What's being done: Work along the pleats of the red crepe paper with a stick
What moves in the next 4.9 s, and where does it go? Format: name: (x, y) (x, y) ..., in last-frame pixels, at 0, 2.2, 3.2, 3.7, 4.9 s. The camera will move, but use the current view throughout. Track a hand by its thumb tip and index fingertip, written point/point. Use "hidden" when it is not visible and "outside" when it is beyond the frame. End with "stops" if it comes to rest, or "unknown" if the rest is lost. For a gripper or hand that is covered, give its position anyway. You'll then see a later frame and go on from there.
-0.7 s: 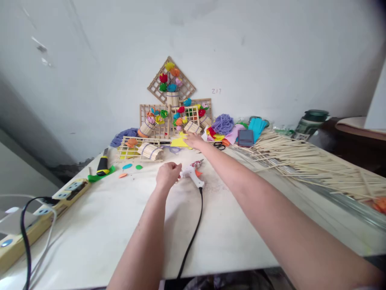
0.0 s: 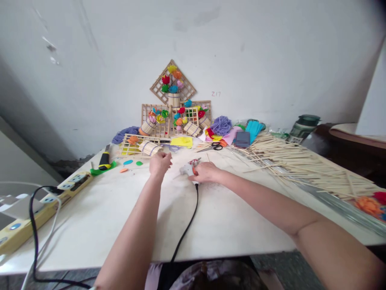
red crepe paper: (209, 133) (211, 133) (214, 127) (218, 116) (194, 138)
white hot glue gun: (189, 170) (130, 187) stops
left hand: (170, 155)/(171, 159) (204, 154)/(203, 159) (199, 152)/(199, 157) (200, 152)/(200, 157) (196, 147)/(194, 146)
right hand: (188, 178)/(196, 177) (213, 137)/(207, 132) (215, 127)/(217, 126) (222, 108)/(222, 111) (219, 139)/(215, 138)

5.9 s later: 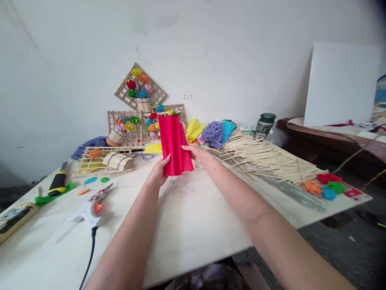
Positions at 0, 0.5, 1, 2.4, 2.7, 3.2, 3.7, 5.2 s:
red crepe paper: (174, 145) (175, 156) (178, 154) (177, 155) (175, 156) (162, 146) (162, 144) (177, 178)
left hand: (171, 154)/(175, 152) (160, 165)/(160, 165) (156, 166)/(159, 166) (160, 167)/(159, 165) (165, 169)/(165, 166) (162, 166)/(161, 162) (188, 181)/(186, 171) (175, 175)/(174, 171)
right hand: (181, 144)/(180, 144) (190, 160)/(192, 154) (202, 150)/(200, 149) (201, 155)/(199, 154) (197, 158)/(196, 157) (192, 154)/(192, 145) (177, 164)/(178, 153) unknown

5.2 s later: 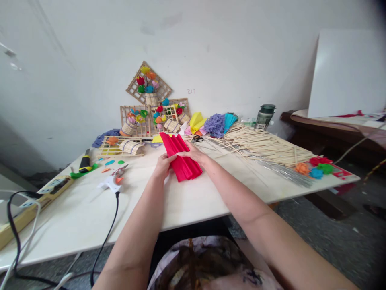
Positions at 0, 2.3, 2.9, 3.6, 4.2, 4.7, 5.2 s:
red crepe paper: (181, 159) (187, 167) (188, 169) (192, 169) (189, 173) stops
left hand: (179, 155)/(178, 153) (167, 169)/(165, 172) (166, 171)/(164, 168) (193, 170)/(186, 159) (193, 174)/(185, 162) (185, 167)/(178, 158) (186, 167)/(179, 157)

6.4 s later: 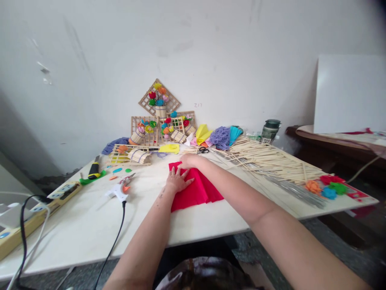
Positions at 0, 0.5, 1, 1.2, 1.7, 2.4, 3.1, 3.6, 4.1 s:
small flat yellowish stick: hidden hidden hidden hidden hidden (181, 152) (177, 160) (173, 165) (170, 168)
left hand: (194, 179)/(187, 170) (193, 180)/(187, 171) (194, 179)/(187, 171) (194, 179)/(187, 171) (193, 179)/(186, 172) (191, 182)/(184, 174) (175, 175)/(167, 165) (174, 175)/(162, 163) (173, 177)/(161, 165)
right hand: (178, 168)/(181, 165) (177, 163)/(177, 163) (180, 160)/(178, 156) (179, 158)/(177, 154) (177, 154)/(175, 152) (182, 163)/(182, 154) (181, 168)/(177, 162) (177, 172)/(172, 169) (174, 173)/(171, 170)

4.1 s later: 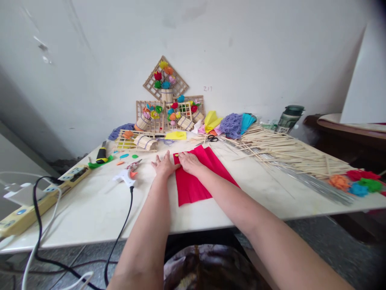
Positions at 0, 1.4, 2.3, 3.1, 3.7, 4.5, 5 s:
left hand: (180, 164)/(168, 152) (182, 163)/(176, 157) stops

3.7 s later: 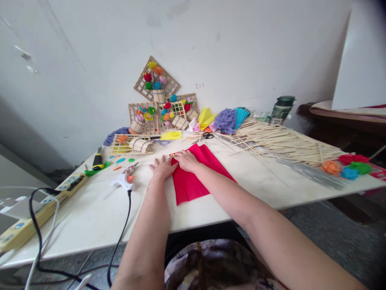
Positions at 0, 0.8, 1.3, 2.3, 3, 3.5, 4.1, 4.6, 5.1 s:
right hand: (179, 161)/(173, 158) (180, 161)/(172, 157) (180, 161)/(172, 157) (175, 160)/(169, 157) (175, 160)/(172, 157) (177, 159)/(173, 158) (170, 150)/(166, 149) (159, 145)/(158, 145) (154, 141)/(155, 141)

